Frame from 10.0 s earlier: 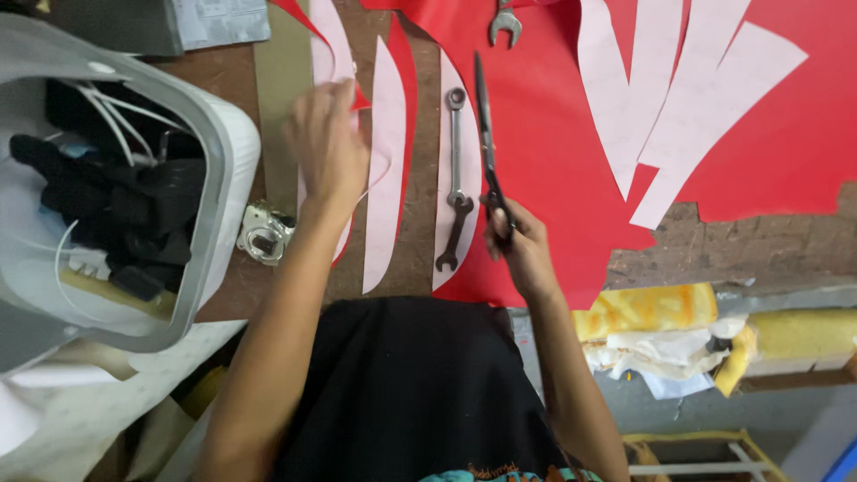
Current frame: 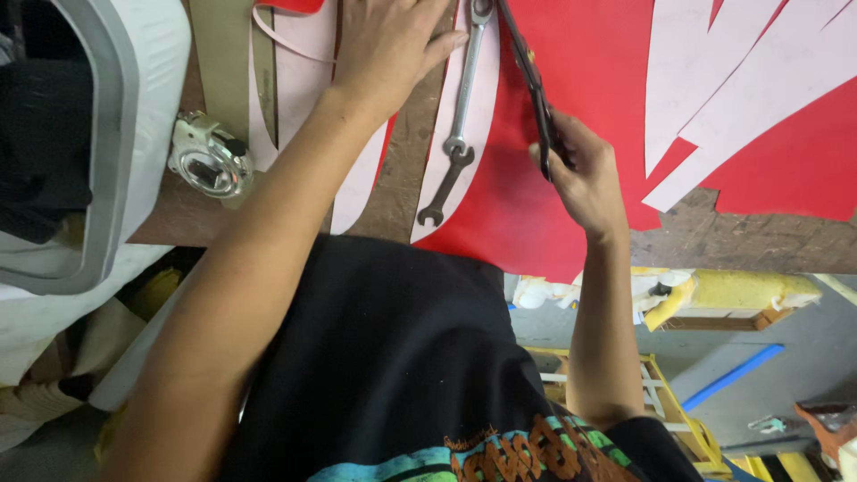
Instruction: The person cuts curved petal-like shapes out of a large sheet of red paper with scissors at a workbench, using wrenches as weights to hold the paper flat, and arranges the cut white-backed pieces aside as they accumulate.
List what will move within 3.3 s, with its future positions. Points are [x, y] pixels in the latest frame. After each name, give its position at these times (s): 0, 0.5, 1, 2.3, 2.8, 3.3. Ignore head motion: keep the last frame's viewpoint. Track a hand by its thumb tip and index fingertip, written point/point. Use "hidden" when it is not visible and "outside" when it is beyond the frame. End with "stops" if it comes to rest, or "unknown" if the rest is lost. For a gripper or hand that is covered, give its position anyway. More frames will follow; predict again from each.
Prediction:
black-handled scissors: [532, 70] [527, 63] [549, 83] [556, 123] stops
right hand: [530, 147]/[541, 114] [530, 136]/[536, 101] [552, 154]/[545, 134] unknown

